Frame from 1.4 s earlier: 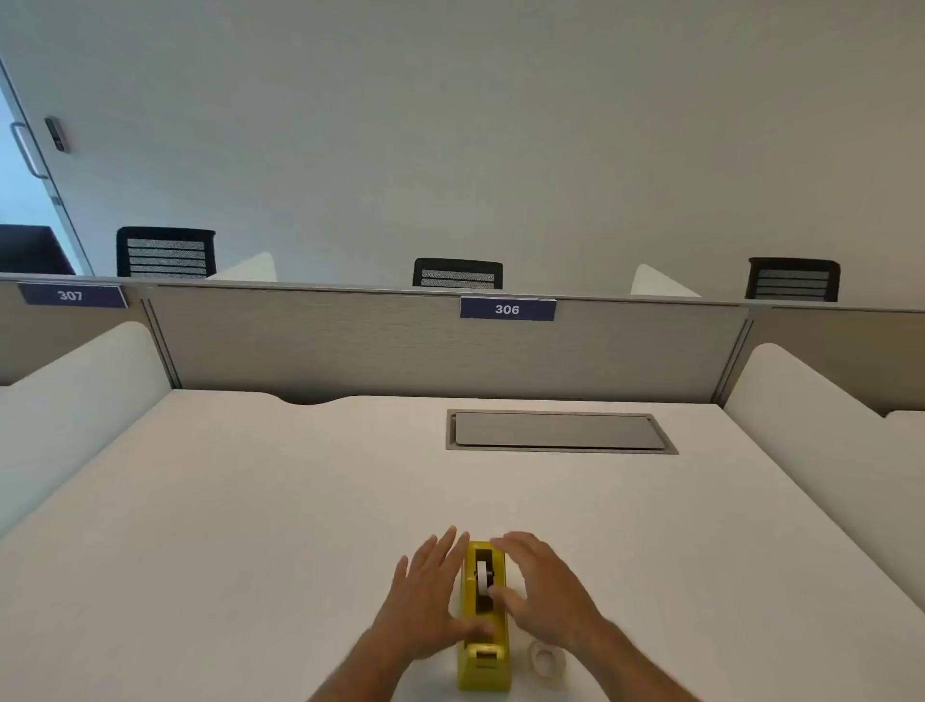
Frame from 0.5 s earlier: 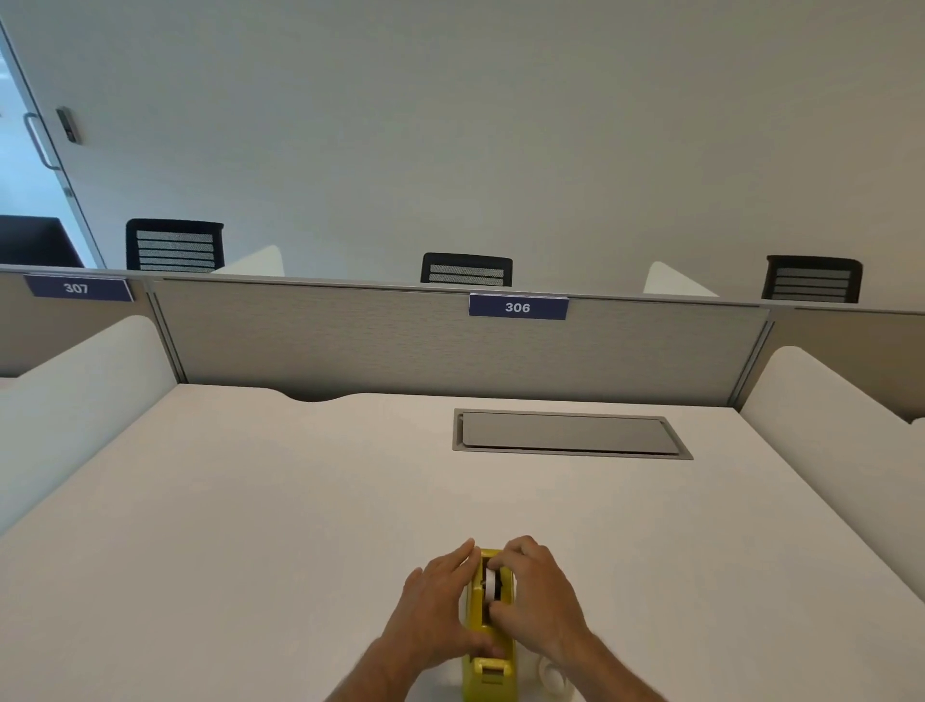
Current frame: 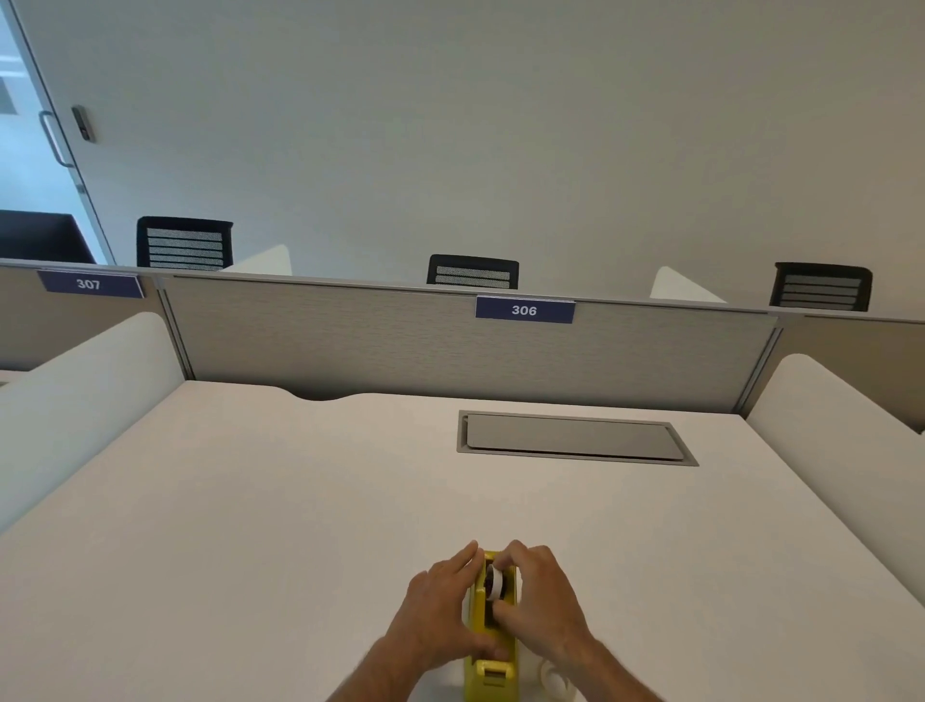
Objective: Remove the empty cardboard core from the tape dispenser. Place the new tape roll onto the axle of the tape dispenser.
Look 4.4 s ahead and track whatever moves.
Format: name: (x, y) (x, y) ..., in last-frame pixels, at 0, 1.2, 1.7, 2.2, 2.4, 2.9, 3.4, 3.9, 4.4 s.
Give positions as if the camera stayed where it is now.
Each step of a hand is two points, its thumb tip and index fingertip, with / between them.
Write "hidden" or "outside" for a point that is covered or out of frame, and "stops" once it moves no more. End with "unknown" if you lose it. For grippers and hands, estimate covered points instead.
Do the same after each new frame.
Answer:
empty white tape core: (497, 583) (505, 549) (532, 534) (549, 609) (548, 609) (543, 617) stops
new tape roll: (555, 680) (555, 680) (555, 680) (555, 680) (555, 680) (555, 675) (540, 585) (527, 564) (518, 569)
black dispenser axle: (490, 583) (500, 574) (499, 564) (498, 560) (497, 560) (494, 551) (502, 555) (513, 562) (509, 568)
left hand: (514, 650)/(484, 544) (520, 606)/(498, 542) (514, 579)/(500, 547) (510, 580)/(501, 548) (513, 579)/(501, 546) (502, 560)/(499, 531) (495, 561)/(498, 540) (509, 567)/(512, 545) (509, 570)/(521, 547)
right hand: (486, 608)/(492, 572) (499, 569)/(514, 542) (524, 546)/(533, 524) (538, 624)/(541, 589) (530, 623)/(543, 585) (532, 687)/(527, 640) (533, 614)/(536, 569) (516, 587)/(524, 544) (510, 594)/(514, 550)

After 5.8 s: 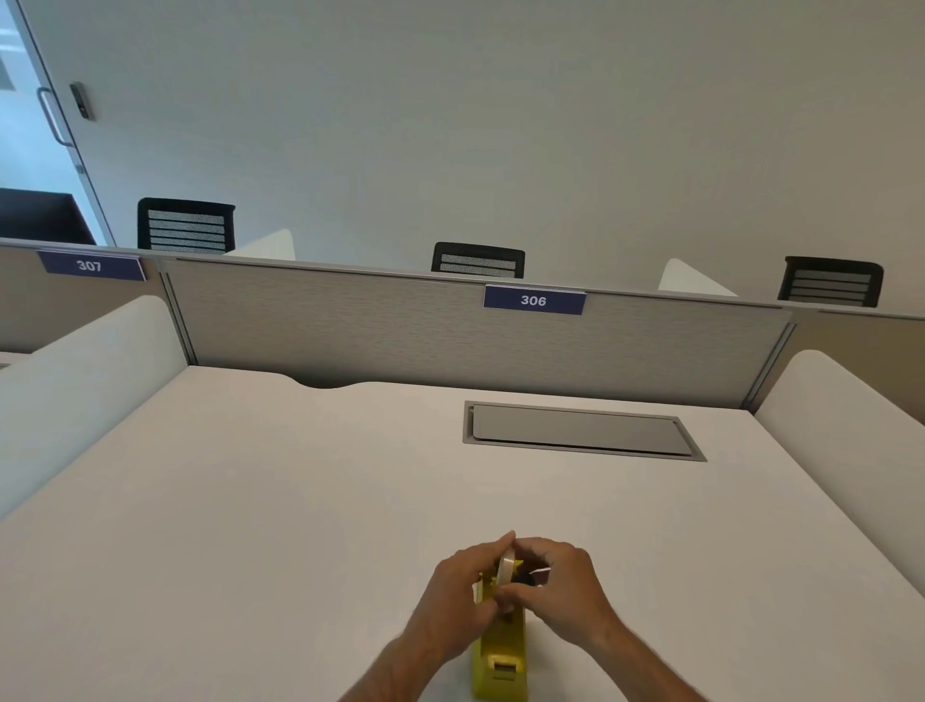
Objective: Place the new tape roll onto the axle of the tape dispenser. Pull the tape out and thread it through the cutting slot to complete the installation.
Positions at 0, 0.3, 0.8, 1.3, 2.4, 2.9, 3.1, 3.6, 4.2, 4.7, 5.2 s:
new tape roll: (506, 569) (501, 561) (506, 563) (508, 555) (509, 566) (507, 571) (507, 573) (503, 581) stops
black dispenser axle: (516, 572) (511, 561) (528, 563) (525, 555) (499, 566) (497, 571) (497, 575) (496, 582) stops
left hand: (513, 596)/(513, 530) (513, 588)/(509, 530) (517, 592)/(513, 532) (516, 585)/(505, 529) (512, 587)/(504, 541) (511, 585)/(504, 532) (514, 589)/(503, 527) (516, 598)/(511, 548) (510, 592)/(510, 555) (510, 602)/(507, 560) (515, 612)/(509, 564)
right hand: (491, 591)/(495, 556) (502, 580)/(516, 544) (531, 565)/(526, 545) (531, 565)/(521, 542) (499, 595)/(502, 561) (500, 593)/(503, 563) (499, 599)/(503, 564) (497, 600)/(494, 563) (493, 604)/(493, 567) (502, 596)/(490, 582) (499, 590)/(498, 588)

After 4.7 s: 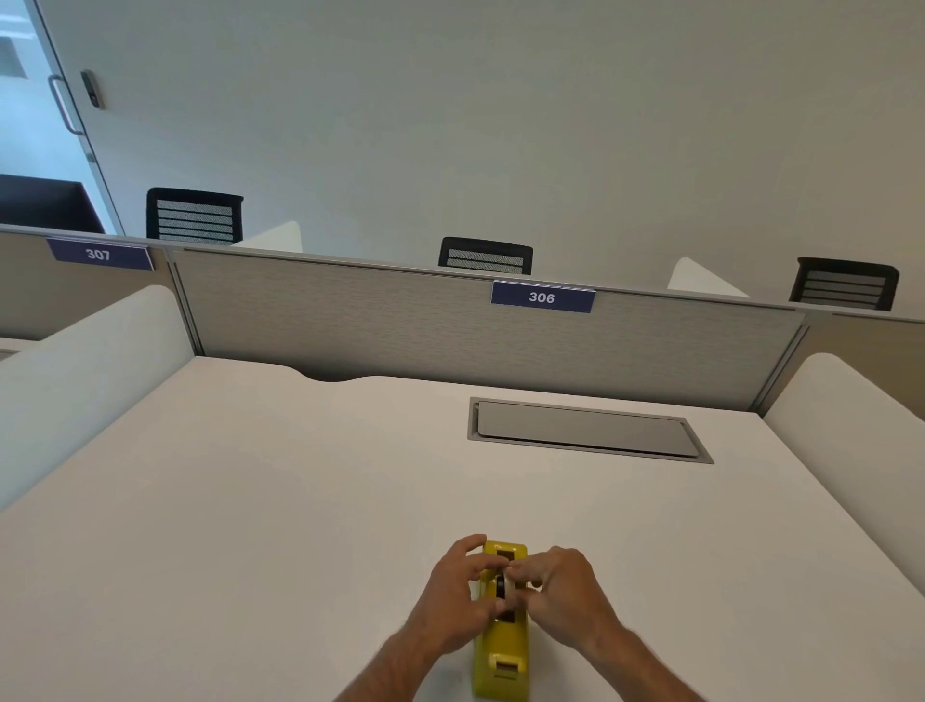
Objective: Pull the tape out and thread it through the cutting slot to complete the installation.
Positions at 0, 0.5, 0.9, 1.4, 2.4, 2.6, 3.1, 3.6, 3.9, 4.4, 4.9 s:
right hand: (505, 595)/(494, 580) (503, 588)/(502, 586) (503, 586)/(502, 587) (502, 583)/(498, 578) (505, 581)/(498, 573) (506, 583)/(498, 573) (505, 586)/(501, 579) (508, 575)/(501, 574) (505, 592)/(501, 573) stops

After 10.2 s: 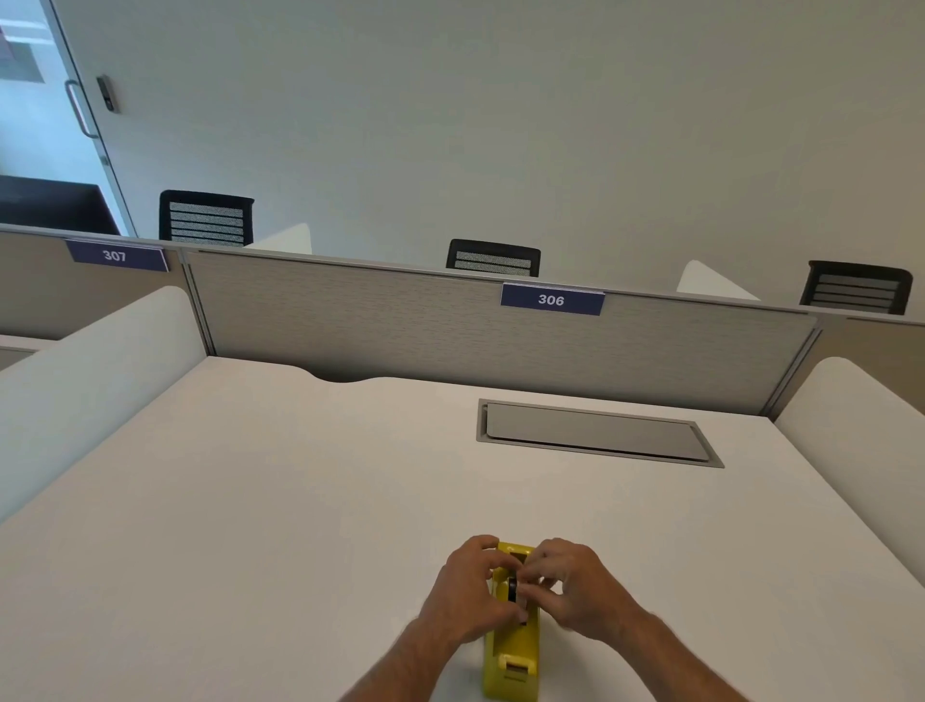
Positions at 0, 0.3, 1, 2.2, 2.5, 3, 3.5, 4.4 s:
left hand: (536, 618)/(525, 567) (533, 615)/(522, 566) (529, 628)/(518, 553) (513, 640)/(504, 547) stops
right hand: (518, 585)/(514, 580) (520, 580)/(521, 579) (517, 563)/(521, 567) (513, 633)/(517, 632) (514, 641)/(516, 636) (508, 664)/(515, 659) (517, 695)/(523, 688) (520, 688)/(523, 669)

